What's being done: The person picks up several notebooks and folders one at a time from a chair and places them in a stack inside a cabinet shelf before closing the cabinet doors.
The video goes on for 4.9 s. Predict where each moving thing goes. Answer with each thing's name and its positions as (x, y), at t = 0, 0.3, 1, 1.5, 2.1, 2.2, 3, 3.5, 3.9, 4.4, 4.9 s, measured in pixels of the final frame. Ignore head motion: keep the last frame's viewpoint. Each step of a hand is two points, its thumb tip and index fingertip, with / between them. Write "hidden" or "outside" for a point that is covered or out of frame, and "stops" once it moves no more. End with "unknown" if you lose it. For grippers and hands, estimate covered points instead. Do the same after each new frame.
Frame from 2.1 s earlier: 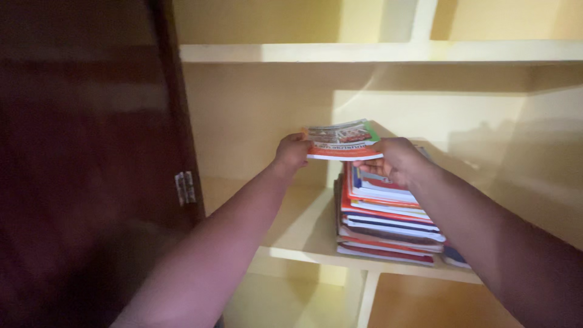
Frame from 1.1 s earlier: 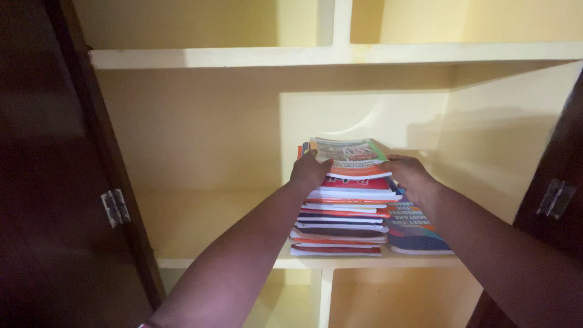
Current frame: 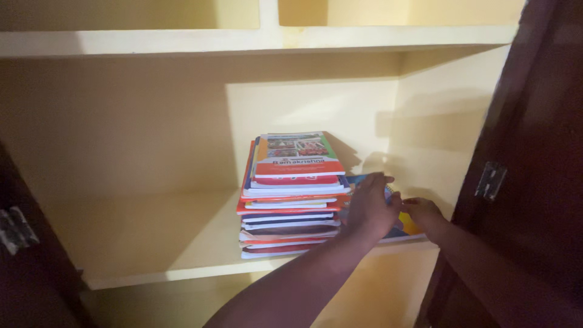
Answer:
blue multicolored spiral notebook: (387, 205) (381, 207) (382, 204) (389, 183) (417, 146) (421, 144) (326, 134) (303, 146) (293, 151) stops
left hand: (396, 196)/(388, 181) (386, 223)/(368, 213) (383, 227)/(362, 216) (380, 204)/(365, 202) (392, 176)/(382, 165) (396, 174)/(381, 162) (292, 140)/(287, 126) (269, 154)/(269, 143) (251, 162)/(248, 159) (240, 157)/(223, 142) (235, 173)/(213, 158)
right hand: (402, 208)/(405, 205) (407, 219)/(408, 215) (409, 204)/(407, 202) (419, 189)/(423, 174) (461, 151)/(469, 137) (467, 147)/(474, 130) (364, 140)/(365, 130) (340, 159)/(346, 151) (334, 161)/(351, 155) (334, 171)/(346, 152) (375, 212)/(382, 183)

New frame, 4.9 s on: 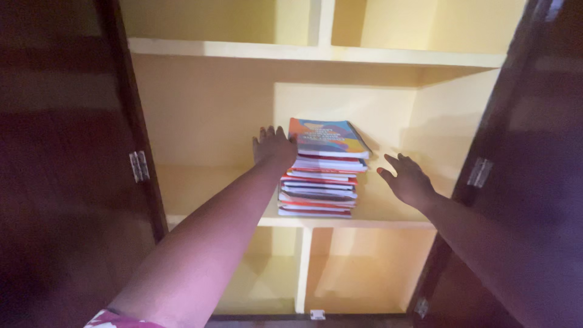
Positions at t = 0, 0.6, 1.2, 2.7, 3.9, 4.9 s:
brown cabinet door with orange inlay: (59, 169) (59, 169) (59, 169) outside outside (132, 166)
left hand: (293, 135)/(277, 126) (299, 156)/(277, 141) (266, 171)/(246, 144) unknown
right hand: (380, 172)/(388, 154) (397, 193)/(404, 167) (365, 208)/(380, 173) (352, 215)/(365, 178) (366, 221)/(377, 184) (380, 241)/(390, 201)

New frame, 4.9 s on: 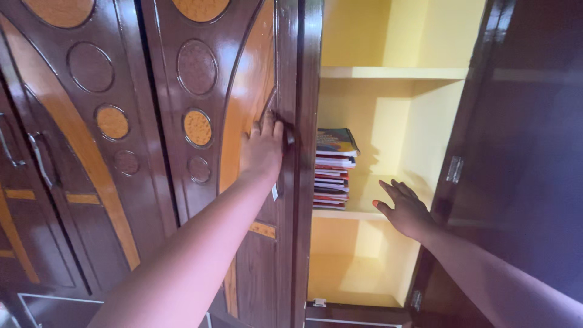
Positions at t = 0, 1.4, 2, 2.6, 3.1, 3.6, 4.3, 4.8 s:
brown cabinet door with orange inlay: (239, 155) (226, 145) (224, 144) (214, 142) (213, 144) (215, 140) (238, 136) (238, 136)
brown cabinet door with orange inlay: (527, 178) (527, 178) (498, 177) (391, 147) (367, 148) (358, 144) (371, 148) (373, 150)
left hand: (274, 147)/(276, 122) (286, 130)/(286, 110) (286, 130)/(286, 108) (273, 123)/(273, 104) (282, 139)/(261, 98) (286, 141)/(262, 107) (284, 145)/(260, 113) (282, 149)/(258, 118)
right hand: (376, 205)/(383, 181) (497, 285)/(506, 268) (453, 276)/(454, 266) (337, 215)/(342, 214) (302, 184)/(309, 189) (296, 174)/(301, 177) (310, 170)/(317, 174) (328, 173)/(331, 172)

